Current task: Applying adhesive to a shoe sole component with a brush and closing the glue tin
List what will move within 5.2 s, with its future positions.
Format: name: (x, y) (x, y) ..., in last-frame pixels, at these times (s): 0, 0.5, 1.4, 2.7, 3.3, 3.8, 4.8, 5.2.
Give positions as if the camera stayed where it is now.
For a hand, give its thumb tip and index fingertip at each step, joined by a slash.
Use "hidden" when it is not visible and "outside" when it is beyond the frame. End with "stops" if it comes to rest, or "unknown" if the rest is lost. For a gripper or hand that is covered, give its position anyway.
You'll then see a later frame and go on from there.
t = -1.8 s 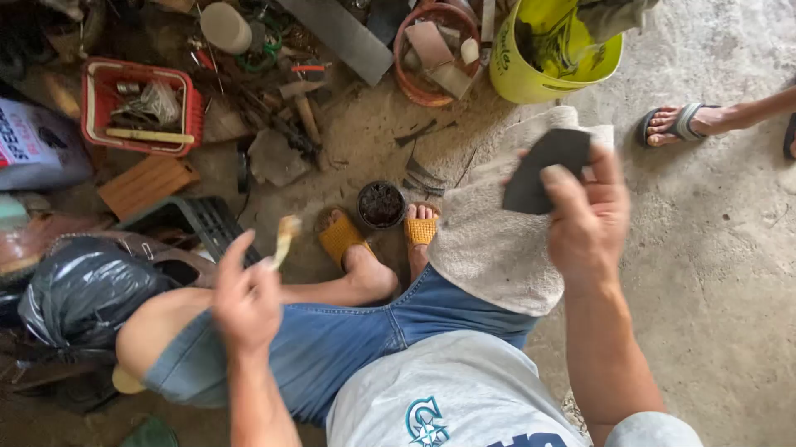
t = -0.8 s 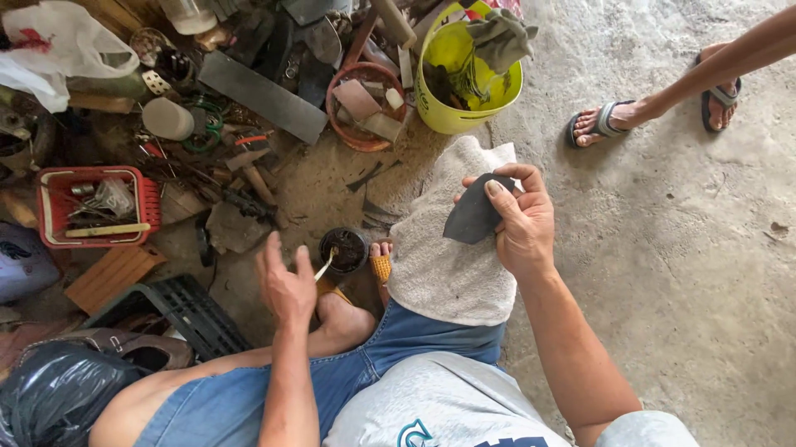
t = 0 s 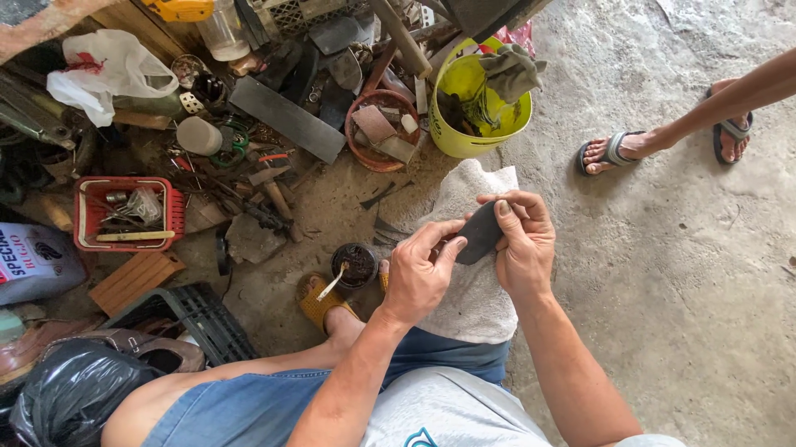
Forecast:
dark rubber sole piece: (480, 232) (488, 232) (496, 239) (509, 244) (528, 226) (497, 217) (506, 220) (508, 221)
yellowish glue toothbrush: (332, 283) (332, 283) (332, 283) (332, 283) (332, 283) (332, 283) (341, 273) (348, 268)
left hand: (465, 238)/(466, 224) (472, 240)/(468, 226) (474, 239)/(476, 227) (478, 259)/(482, 254) (361, 277)/(363, 270) (287, 306)/(290, 304) (340, 277)/(339, 276) (348, 269)/(345, 269)
right hand: (500, 202)/(503, 201) (609, 198)/(588, 205) (586, 250)/(570, 234) (529, 236)/(522, 224) (548, 222)/(551, 213) (515, 210)/(513, 206) (522, 210)/(520, 209) (525, 210)/(524, 209)

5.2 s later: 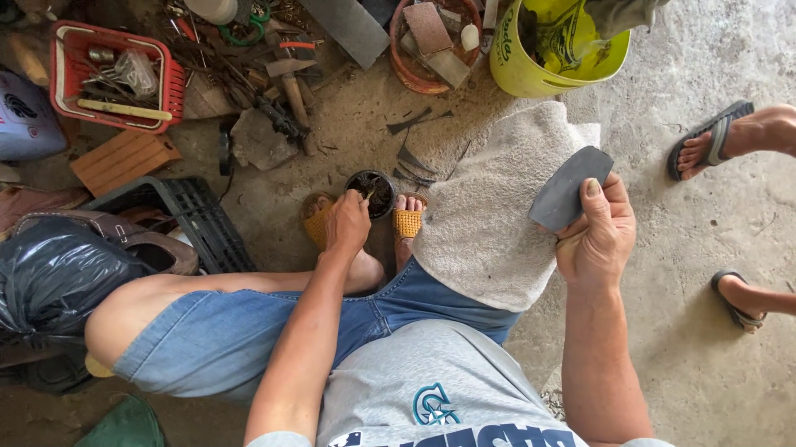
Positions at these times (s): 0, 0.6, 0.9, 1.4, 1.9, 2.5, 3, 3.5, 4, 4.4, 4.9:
dark rubber sole piece: (570, 189) (569, 188) (568, 187) (569, 188) (570, 188) (568, 187) (560, 182) (521, 206) (416, 180) (440, 153) (417, 156)
yellowish glue toothbrush: (366, 199) (366, 189) (369, 187) hidden hidden (366, 194) (371, 204) (363, 213) (367, 213) (360, 211) (346, 240)
left hand: (363, 199)/(359, 198) (366, 197)/(363, 204) (366, 196)/(366, 205) (367, 207)/(367, 215) (366, 197)/(367, 204) (360, 199)/(360, 205) (370, 203)/(367, 209) (364, 204)/(368, 200) (368, 203)/(372, 201) (347, 204)/(352, 201) (304, 235)/(312, 228)
right hand: (595, 181)/(593, 178) (593, 179)/(591, 177) (593, 178)/(592, 176) (592, 178)/(590, 175) (593, 180)/(590, 177) (593, 178)/(591, 176) (586, 184)/(585, 179) (534, 214)/(546, 192) (425, 179)/(423, 158) (452, 152)/(453, 143) (428, 155)/(428, 147)

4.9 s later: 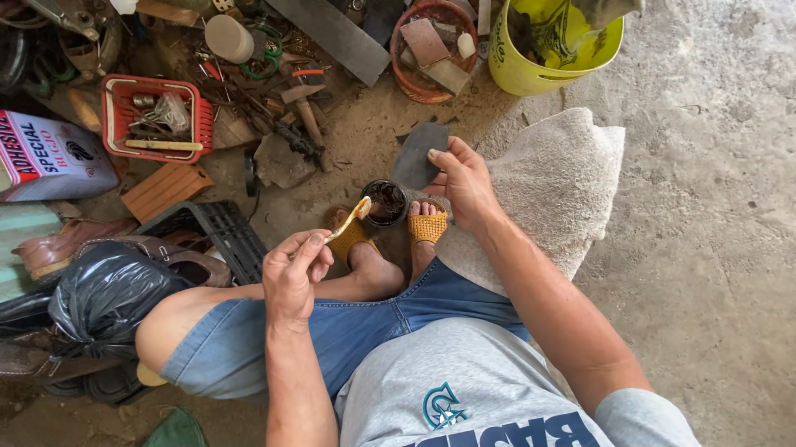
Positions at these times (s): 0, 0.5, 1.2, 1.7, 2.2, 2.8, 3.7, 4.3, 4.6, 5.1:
dark rubber sole piece: (419, 155) (408, 182) (423, 224) (442, 188) (433, 225) (428, 229) (456, 218) (448, 219) (446, 188) (448, 177)
yellowish glue toothbrush: (345, 223) (366, 225) (376, 233) (402, 254) (382, 212) (380, 213) (397, 231) (396, 219) (400, 224) (395, 218)
left hand: (319, 237)/(326, 230) (347, 250)/(343, 239) (350, 260)/(361, 249) (368, 273)/(383, 271) (354, 235)/(368, 224) (356, 236)/(367, 224) (364, 249)/(381, 243) (368, 244)/(381, 232) (369, 251)/(383, 241) (371, 245)/(383, 232)
right hand: (429, 153)/(429, 146) (426, 182)/(414, 164) (430, 213)/(408, 187) (455, 183)/(438, 156) (442, 209)/(427, 197) (436, 228)/(416, 208) (463, 205)/(443, 188) (454, 211)/(437, 186) (455, 184)/(446, 159) (455, 187)/(463, 161)

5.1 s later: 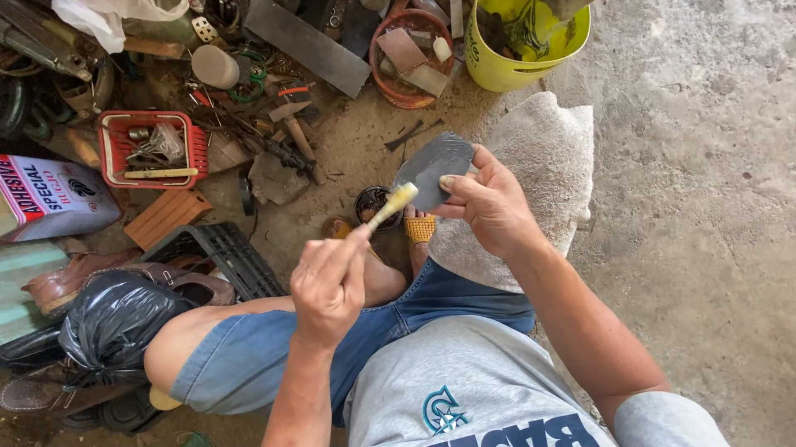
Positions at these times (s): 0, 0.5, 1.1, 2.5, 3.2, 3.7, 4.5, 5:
dark rubber sole piece: (433, 171) (432, 171) (426, 227) (420, 197) (415, 203) (409, 214) (421, 201) (425, 189)
yellowish glue toothbrush: (383, 215) (395, 226) (386, 204) (302, 235) (395, 214) (386, 217) (387, 225) (392, 220)
left hand: (362, 243)/(372, 229) (376, 259)/(381, 246) (365, 226)/(374, 216) (288, 271)/(292, 254) (381, 250)/(382, 232) (369, 247)/(380, 229) (361, 249)/(376, 234) (366, 247)/(385, 229)
right hand: (440, 180)/(445, 155) (439, 181)/(440, 158) (422, 230)/(408, 224) (423, 206)/(419, 176) (410, 213)/(412, 178) (407, 224)/(398, 188) (417, 208)/(414, 174) (423, 192)/(426, 163)

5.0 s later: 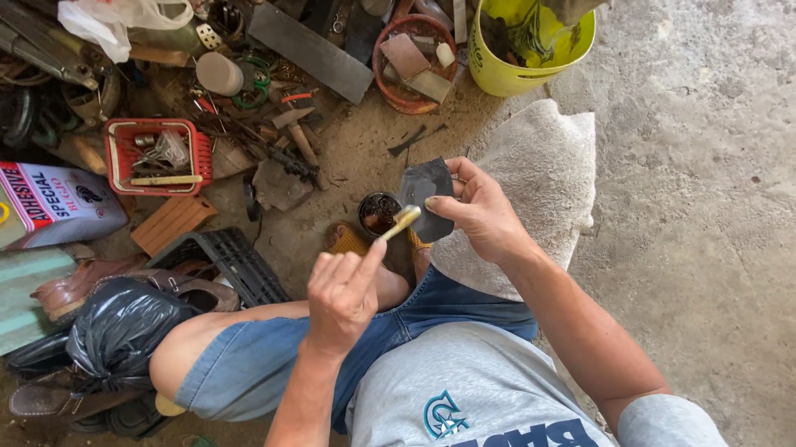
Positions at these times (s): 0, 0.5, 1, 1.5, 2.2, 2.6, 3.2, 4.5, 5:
dark rubber sole piece: (427, 199) (460, 150) (445, 151) (441, 148) (434, 158) (424, 176) (396, 214) (404, 194) (406, 190)
yellowish glue toothbrush: (393, 231) (367, 228) (381, 213) (380, 213) (385, 222) (348, 239) (349, 232) (389, 257) (357, 247)
left hand: (368, 258)/(386, 240) (360, 248)/(362, 238) (381, 226)/(380, 231) (379, 226)/(378, 234) (381, 225)/(383, 221) (330, 250)/(337, 240) (333, 258)/(344, 249) (372, 278)/(377, 273) (339, 272)/(345, 259)
right hand: (424, 202)/(427, 173) (453, 150)/(466, 126) (444, 155)/(450, 129) (440, 153)/(443, 125) (434, 158)/(435, 130) (435, 173)/(433, 155) (393, 217)/(382, 191) (406, 193)/(403, 169) (425, 170)/(407, 164)

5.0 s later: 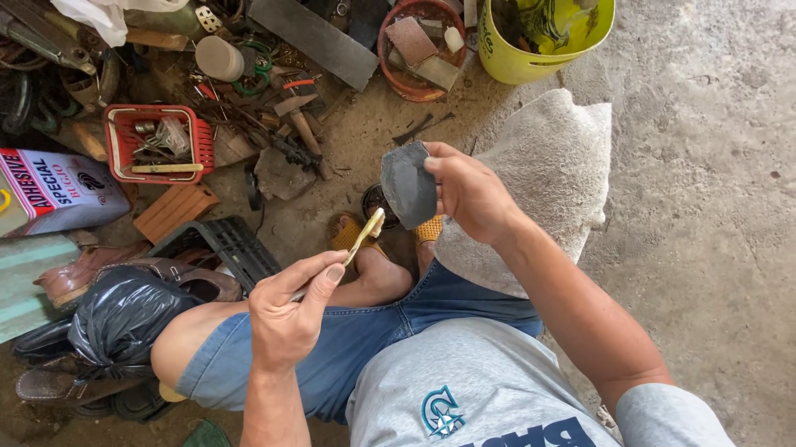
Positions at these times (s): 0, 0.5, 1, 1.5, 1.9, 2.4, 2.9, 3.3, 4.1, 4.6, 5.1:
dark rubber sole piece: (409, 184) (427, 192) (424, 203) (429, 204) (426, 203) (427, 203) (443, 181) (422, 196) (419, 195) (421, 187) (424, 218)
yellowish glue toothbrush: (357, 243) (404, 215) (397, 203) (423, 239) (423, 227) (408, 197) (427, 232) (426, 226) (413, 245) (408, 249) (391, 227)
left hand: (338, 268)/(344, 256) (383, 244)/(398, 230) (374, 235)/(388, 215) (410, 260)/(420, 254) (408, 246)/(419, 238) (394, 224)/(403, 208) (403, 258)/(422, 242) (403, 252)/(418, 236) (382, 263)/(404, 252) (394, 276)/(398, 262) (371, 239)/(377, 230)
right hand: (429, 163)/(411, 156) (529, 149)/(416, 154) (519, 157)/(409, 170) (527, 157)/(413, 169) (532, 155)/(411, 169) (530, 158)/(412, 174) (553, 146)/(432, 145) (529, 156)/(407, 165) (527, 145)/(404, 163) (528, 148)/(413, 152) (519, 169)/(411, 179)

